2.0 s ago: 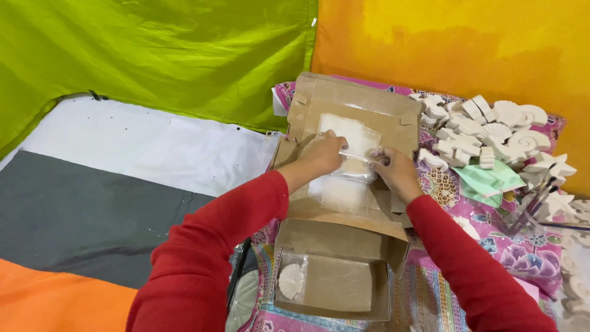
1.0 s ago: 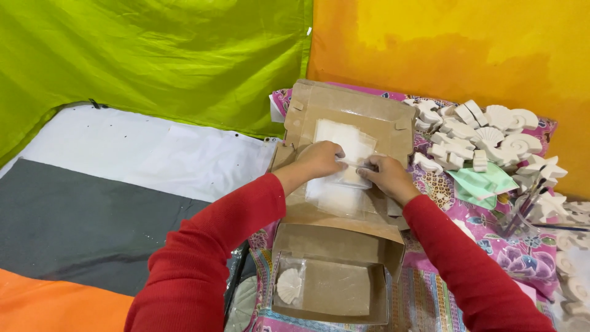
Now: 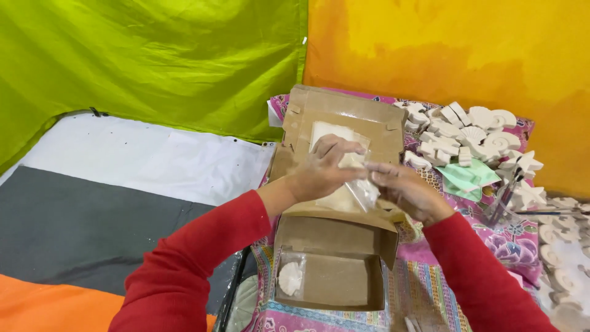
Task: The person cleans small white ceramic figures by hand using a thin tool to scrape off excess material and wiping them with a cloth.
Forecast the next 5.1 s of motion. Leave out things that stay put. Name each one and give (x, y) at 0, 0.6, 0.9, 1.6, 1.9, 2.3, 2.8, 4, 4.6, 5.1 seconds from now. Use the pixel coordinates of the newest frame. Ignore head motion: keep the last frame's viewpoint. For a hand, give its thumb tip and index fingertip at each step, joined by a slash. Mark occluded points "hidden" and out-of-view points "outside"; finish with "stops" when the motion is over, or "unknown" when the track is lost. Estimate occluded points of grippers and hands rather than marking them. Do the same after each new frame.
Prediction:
white ceramic figure in a clear plastic bag: (360, 184) (338, 271) (323, 273) (318, 276) (331, 278) (325, 270) (324, 267) (323, 261) (323, 257) (324, 267)
left hand: (358, 169)/(370, 173) (285, 260)/(281, 244) (278, 284)/(263, 261) (283, 286)/(275, 265) (299, 287)/(293, 267) (289, 274)/(286, 254) (293, 275)/(286, 256) (314, 285)/(302, 269) (325, 292)/(315, 271) (336, 291)/(344, 292)
right hand: (373, 175)/(363, 169) (335, 277)/(338, 273) (312, 280)/(327, 280) (315, 283)/(323, 270) (330, 287)/(338, 274) (319, 283)/(329, 271) (328, 277)/(331, 264) (327, 281)/(322, 276) (332, 288)/(327, 280) (531, 214)/(525, 216)

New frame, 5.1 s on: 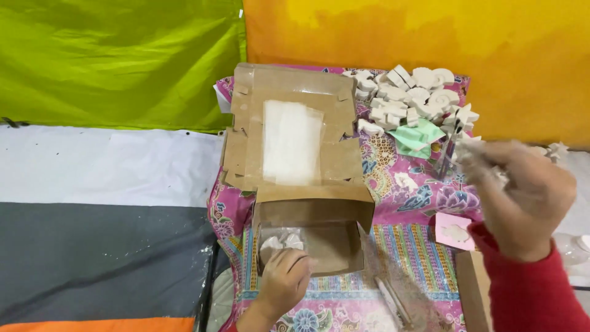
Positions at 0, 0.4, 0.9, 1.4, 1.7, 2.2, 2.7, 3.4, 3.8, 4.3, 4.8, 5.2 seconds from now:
white ceramic starfish: hidden (466, 113) (483, 93) (387, 255) (333, 291) (326, 274) (335, 278) (345, 290) (339, 280) (340, 281) (363, 296) (366, 293)
thin metal scraping tool: (390, 302) (390, 302) (390, 302) (390, 302) (390, 299) (390, 296) (397, 281) (357, 282) (374, 281) (355, 276) (383, 280) (389, 280)
left hand: (305, 264)/(312, 264) (323, 256)/(321, 258) (331, 266)/(335, 266) (345, 289)/(355, 282) (342, 301)/(343, 292) (325, 282)/(322, 264) (329, 284)/(333, 265) (336, 293)/(341, 276) (331, 284)/(336, 266) (333, 286)/(337, 268) (355, 298)/(360, 281) (359, 296)/(364, 279)
right hand: (468, 157)/(463, 160) (466, 120)/(471, 92) (474, 109)/(490, 101) (395, 275)/(386, 237) (341, 318)/(334, 279) (390, 308)/(398, 295) (402, 293)/(403, 283) (361, 290)/(357, 279) (384, 290)/(380, 278) (362, 282)/(359, 272) (391, 288)/(390, 278) (392, 288)/(391, 279)

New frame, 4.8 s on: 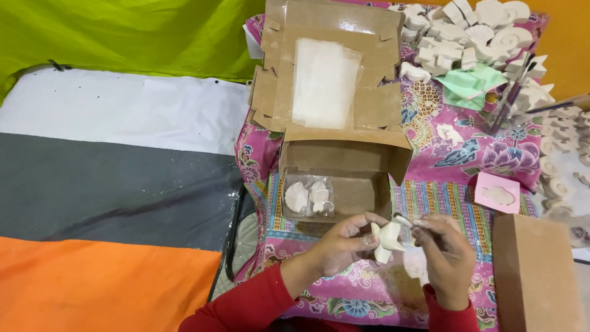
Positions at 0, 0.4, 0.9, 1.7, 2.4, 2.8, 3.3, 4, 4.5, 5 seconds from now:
white ceramic starfish: (386, 240) (390, 238) (387, 237) (384, 236) (383, 236) (380, 234) (378, 230) (386, 237) (373, 230) (377, 230)
thin metal scraping tool: (410, 225) (416, 226) (403, 228) (409, 230) (406, 234) (407, 236) (406, 233) (404, 228) (404, 222) (393, 229)
right hand: (417, 234)/(417, 224) (419, 235)/(419, 226) (408, 235)/(405, 225) (415, 238)/(414, 229) (410, 239)/(411, 233) (411, 242)/(411, 235) (413, 242)/(411, 231) (406, 236)/(405, 226) (407, 231)/(410, 221) (395, 241)/(400, 227)

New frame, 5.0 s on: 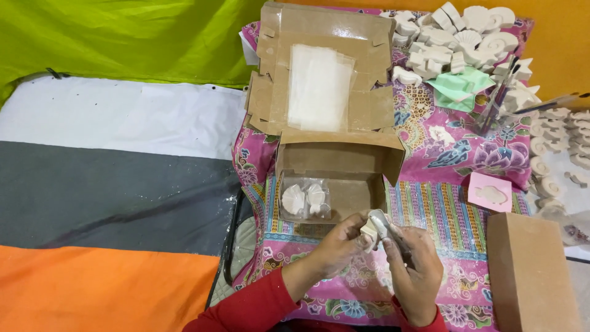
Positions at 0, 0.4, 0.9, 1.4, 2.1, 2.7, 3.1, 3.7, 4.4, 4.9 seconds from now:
thin metal scraping tool: (386, 229) (391, 227) (400, 221) (387, 234) (412, 227) (394, 236) (398, 232) (386, 235) (395, 235) (395, 235)
left hand: (371, 239)/(376, 221) (373, 241)/(377, 221) (376, 243)/(377, 212) (373, 239)/(380, 216) (381, 250)/(382, 219) (384, 255)/(378, 210) (379, 246)/(377, 216) stops
right hand: (389, 240)/(394, 226) (393, 236)/(397, 227) (405, 235)/(410, 230) (397, 240)/(397, 236) (416, 238)/(417, 231) (403, 248)/(403, 237) (407, 245)/(410, 233) (399, 245)/(401, 234) stops

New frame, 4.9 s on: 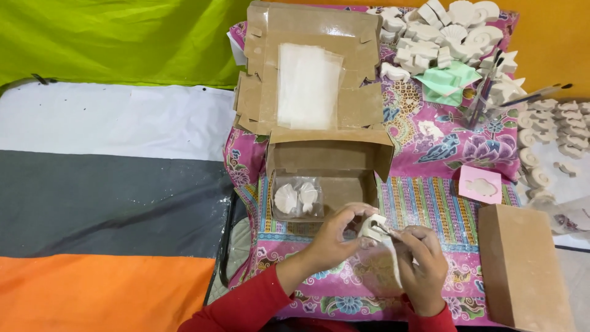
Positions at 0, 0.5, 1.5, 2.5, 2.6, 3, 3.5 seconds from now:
white ceramic starfish: (373, 229) (382, 230) (389, 236) stops
thin metal scraping tool: (389, 231) (414, 227) (400, 241) (414, 241) (409, 240) (396, 245) (402, 234)
left hand: (373, 241)/(376, 214) (385, 246)/(385, 221) (395, 254)/(377, 187) (394, 255)/(377, 184) (393, 254)/(380, 184) (386, 254)/(375, 183) (388, 258)/(386, 201)
right hand: (397, 239)/(398, 232) (416, 239)/(422, 238) (411, 252)/(407, 239) (419, 252)/(422, 243) (417, 252)/(419, 242) (408, 248)/(410, 241) (411, 245)/(413, 238)

